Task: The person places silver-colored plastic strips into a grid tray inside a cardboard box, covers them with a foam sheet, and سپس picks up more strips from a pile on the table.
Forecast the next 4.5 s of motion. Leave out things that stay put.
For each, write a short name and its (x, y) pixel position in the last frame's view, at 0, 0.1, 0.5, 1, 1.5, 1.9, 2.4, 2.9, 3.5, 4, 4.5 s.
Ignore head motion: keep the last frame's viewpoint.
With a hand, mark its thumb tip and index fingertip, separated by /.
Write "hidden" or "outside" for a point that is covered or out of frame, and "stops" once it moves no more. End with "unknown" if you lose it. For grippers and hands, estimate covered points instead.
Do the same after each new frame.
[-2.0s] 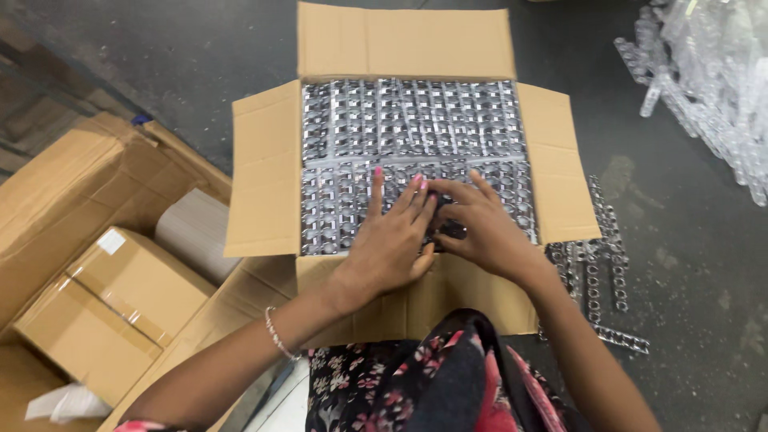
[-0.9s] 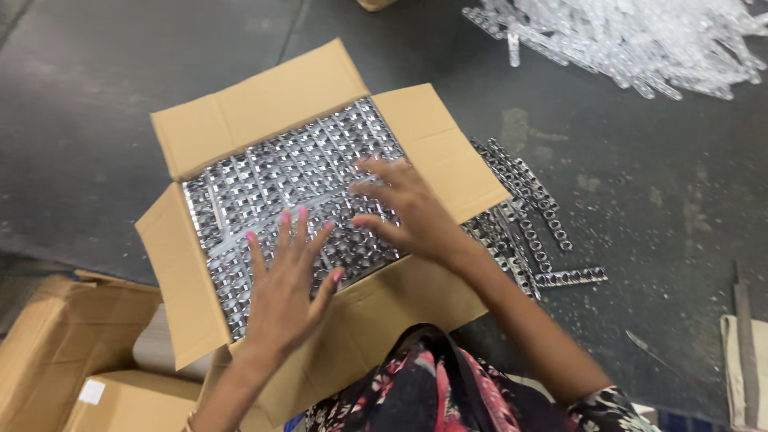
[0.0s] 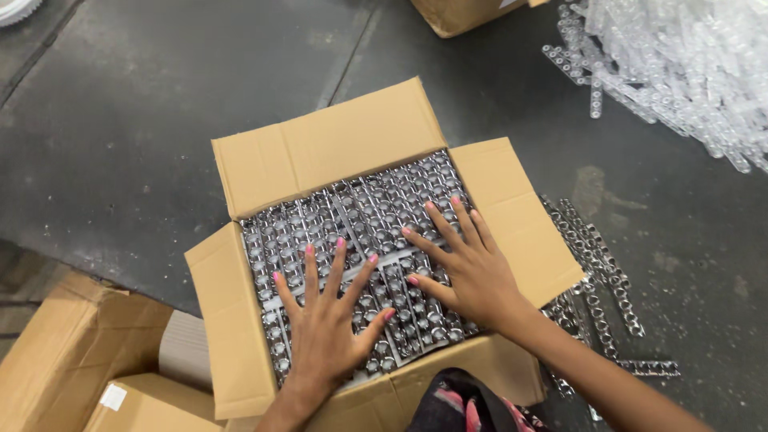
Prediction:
left hand: (391, 312)/(373, 256) (391, 310)/(372, 254) (388, 316)/(370, 261) (359, 280)/(329, 227) (354, 273)/(326, 225) (353, 275)/(322, 227) (348, 273)/(318, 227) (346, 272)/(314, 227) stops
right hand: (412, 282)/(404, 230) (411, 281)/(403, 229) (411, 284)/(404, 233) (388, 284)/(374, 232) (358, 277)/(346, 229) (339, 258)/(326, 224) (339, 256)/(337, 218) (337, 239)/(335, 220) (346, 222)/(341, 210) (345, 221)/(339, 210) (509, 221)/(526, 194)

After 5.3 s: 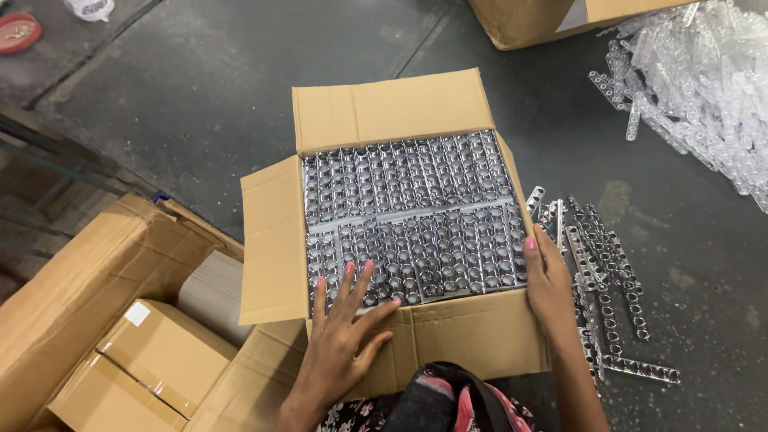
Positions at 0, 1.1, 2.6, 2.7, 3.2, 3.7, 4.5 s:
open cardboard box of silver strips: (412, 226) (384, 212) (366, 225) stops
silver plastic strip: hidden hidden hidden hidden (591, 312) outside outside
silver plastic strip: hidden hidden (712, 349) (712, 349) (712, 349) (712, 349) (704, 323)
left hand: (390, 336)/(396, 303) (370, 309)/(369, 269) (538, 269)/(518, 206) (488, 221)/(451, 172) (423, 212)/(397, 181) (357, 217)/(337, 198) (333, 222)/(323, 215)
right hand: (531, 241)/(537, 228) (505, 244)/(522, 230) (548, 327)/(548, 309) (521, 333)/(522, 316) (599, 327)/(603, 323) outside (680, 307)/(685, 309)

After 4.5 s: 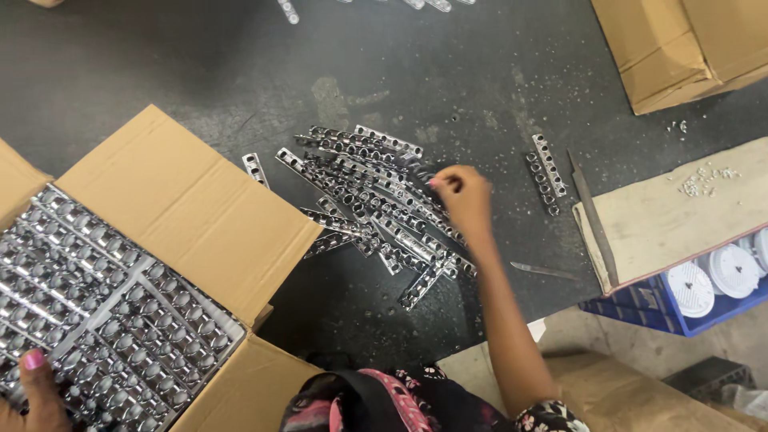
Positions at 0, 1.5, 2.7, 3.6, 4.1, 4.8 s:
silver plastic strip: (442, 204) (495, 175) stops
silver plastic strip: hidden (433, 211) (481, 189) stops
silver plastic strip: hidden hidden (392, 216) (471, 182) stops
silver plastic strip: hidden hidden hidden (381, 204) (459, 192) (479, 188)
silver plastic strip: (424, 283) (424, 283) (424, 283) (424, 283) (424, 283) (460, 217)
left hand: (37, 363)/(25, 359) (43, 368)/(32, 374) (45, 347)/outside (58, 347)/outside unknown
right hand: (436, 180)/(441, 178) (447, 219)/(460, 204) (395, 216)/(403, 203) (395, 219)/(406, 207) (472, 209)/(478, 199) (476, 231)/(477, 219)

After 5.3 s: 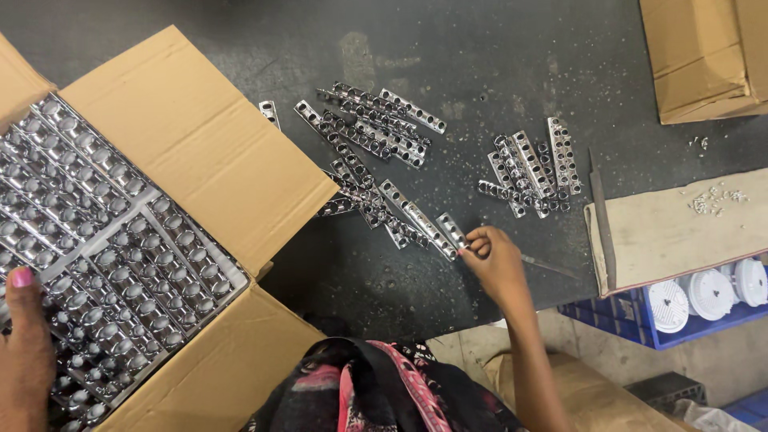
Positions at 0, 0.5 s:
silver plastic strip: (458, 238) (510, 212)
left hand: (24, 280)/(44, 295) (26, 271)/(8, 290)
right hand: (462, 253)/(470, 240) (497, 222)/(510, 214)

